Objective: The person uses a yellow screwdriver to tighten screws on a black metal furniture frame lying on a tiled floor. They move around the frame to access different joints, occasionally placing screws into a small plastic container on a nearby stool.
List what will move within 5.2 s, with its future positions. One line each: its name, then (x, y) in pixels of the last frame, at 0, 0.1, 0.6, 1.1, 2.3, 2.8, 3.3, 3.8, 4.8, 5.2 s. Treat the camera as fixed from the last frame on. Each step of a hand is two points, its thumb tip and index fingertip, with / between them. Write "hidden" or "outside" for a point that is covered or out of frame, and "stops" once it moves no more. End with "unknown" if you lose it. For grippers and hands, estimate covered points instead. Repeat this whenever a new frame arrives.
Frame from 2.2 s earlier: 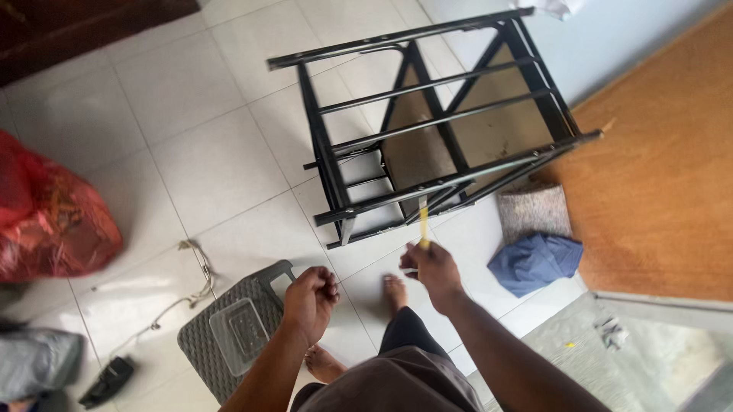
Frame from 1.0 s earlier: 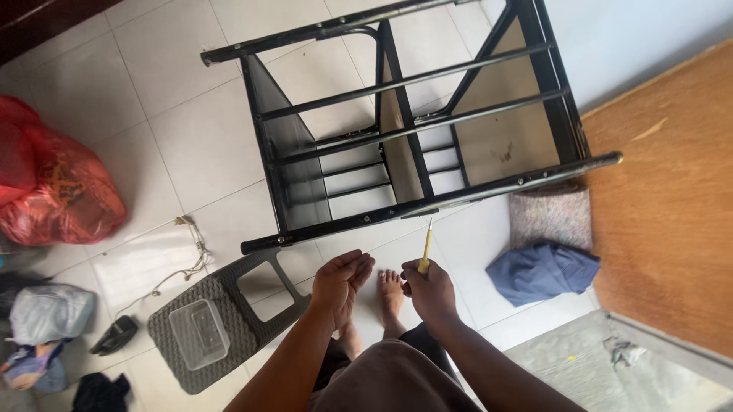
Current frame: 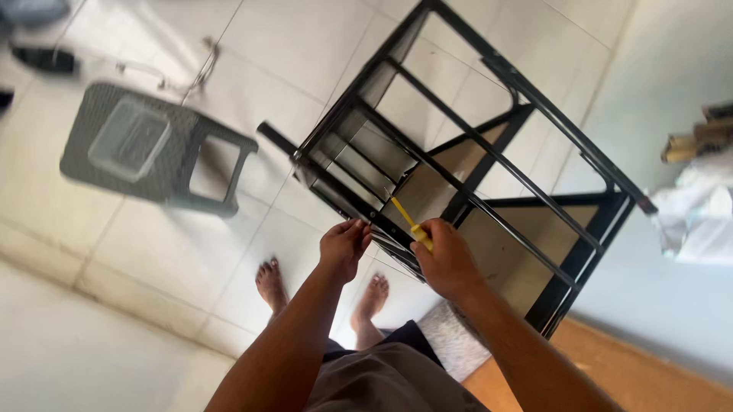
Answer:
yellow screwdriver: (412, 225) (415, 224) (403, 229) (379, 226) (393, 228) (390, 238) (392, 226) (389, 237) (392, 228) (394, 225)
left hand: (358, 222)/(362, 221) (362, 220)/(366, 217) (364, 214)/(365, 208) (365, 210)/(368, 204) (388, 214)/(364, 207) (389, 216)/(367, 206) stops
right hand: (414, 240)/(423, 227) (418, 239)/(425, 225) (416, 243)/(419, 222) (400, 234)/(413, 231) (396, 223)/(410, 208) (391, 237)/(411, 208) (390, 234)/(414, 207) (394, 237)/(412, 206) (390, 237)/(410, 209) (397, 224)/(410, 199)

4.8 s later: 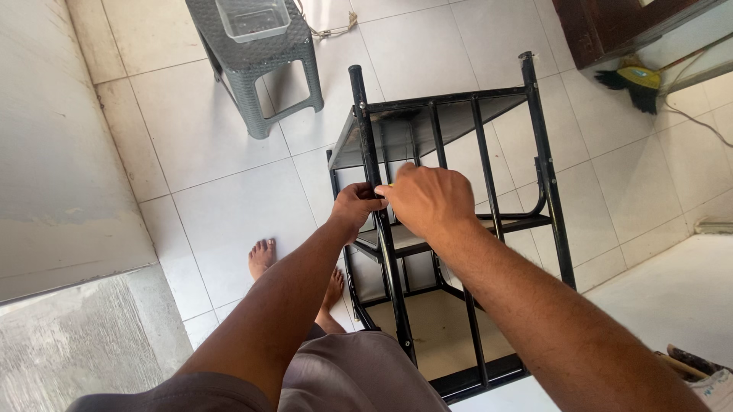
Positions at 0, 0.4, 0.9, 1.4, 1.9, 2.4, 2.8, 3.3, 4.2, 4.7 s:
right hand: (383, 189)/(412, 185) (396, 183)/(419, 177) (388, 185)/(416, 177) (393, 188)/(425, 189) (388, 187)/(411, 176) (392, 185)/(425, 191) (390, 184)/(423, 179) (385, 189)/(411, 174) (391, 190)/(418, 185) (398, 192)/(418, 173)

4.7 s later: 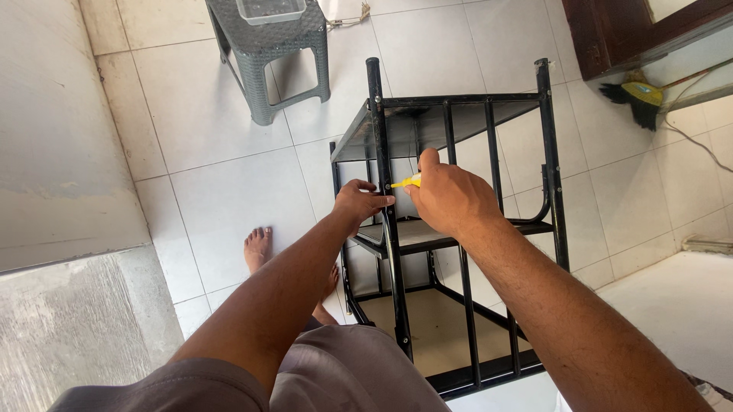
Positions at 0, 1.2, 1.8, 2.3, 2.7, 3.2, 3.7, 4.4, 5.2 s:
yellow screwdriver: (411, 182) (397, 184) (401, 183) (398, 183) (400, 181) (406, 182) stops
right hand: (411, 190)/(433, 172) (396, 187)/(426, 187) (407, 181)/(421, 171) (407, 184)/(419, 175) (408, 179)/(425, 166) (411, 181)/(431, 183) (409, 188)/(430, 192) (414, 189)/(428, 180) (421, 194)/(433, 188)

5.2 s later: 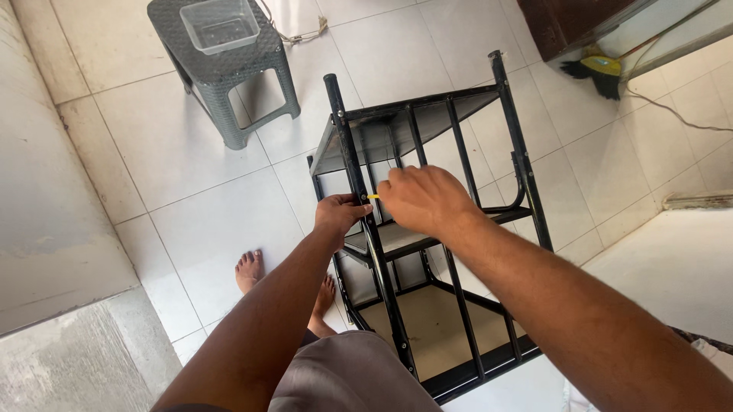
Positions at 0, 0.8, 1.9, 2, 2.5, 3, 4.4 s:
yellow screwdriver: (376, 196) (369, 195) (367, 199) (367, 199) hidden hidden outside
left hand: (370, 207)/(360, 199) (368, 208)/(360, 200) (369, 211)/(359, 202) (370, 211)/(360, 203) (367, 209)/(357, 201) (366, 209)/(357, 201) outside
right hand: (393, 202)/(404, 194) (388, 193)/(391, 185) (385, 207)/(390, 208) (379, 207)/(391, 208) (375, 208)/(383, 206) (370, 208)/(384, 203) outside

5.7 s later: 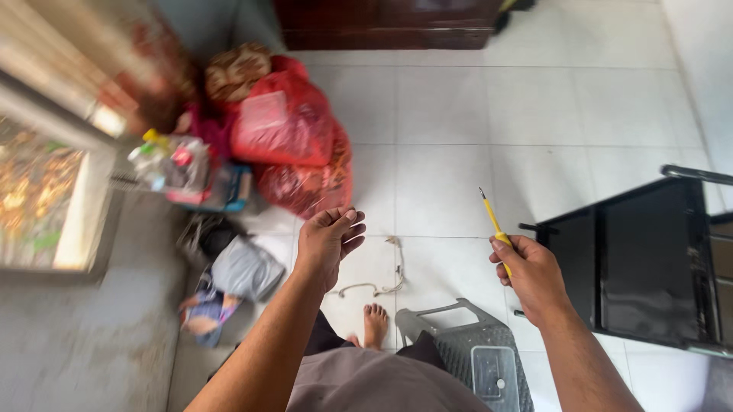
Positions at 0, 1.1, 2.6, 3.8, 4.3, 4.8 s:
yellow screwdriver: (496, 228) (657, 157) outside outside outside outside
black metal shelf rack: outside outside outside (712, 277) (711, 285) (721, 285)
left hand: (351, 212)/(354, 212) (547, 33)/(544, 38) outside outside outside outside
right hand: (495, 243)/(489, 247) (636, 143)/(610, 155) outside outside outside outside

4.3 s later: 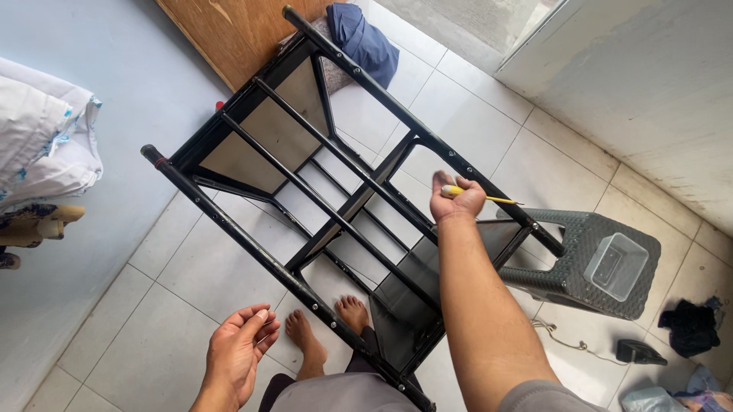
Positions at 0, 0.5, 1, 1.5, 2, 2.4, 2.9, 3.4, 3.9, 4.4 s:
yellow screwdriver: (472, 195) (459, 191) (228, 183) (253, 153) (384, 112) (363, 100) (360, 87) (354, 57) (350, 36) (331, 31)
black metal shelf rack: (357, 212) (363, 217) (347, 191) (345, 201) (368, 206) (367, 207) (361, 206) stops
left hand: (261, 316)/(268, 312) (225, 307)/(234, 303) (162, 249)/(171, 246) (158, 205)/(166, 204) (170, 168)/(180, 170) (176, 161)/(186, 164) (193, 155)/(202, 157) (327, 91)/(331, 94) (345, 84)/(348, 84) (345, 80)/(349, 79)
right hand: (460, 178)/(457, 172) (435, 184)/(433, 170) (208, 190)/(208, 202) (232, 156)/(231, 158) (370, 99)/(370, 93) (349, 84)/(352, 75) (334, 95)/(341, 98) (352, 59)/(363, 53) (349, 38)/(356, 37) (345, 35)/(346, 38)

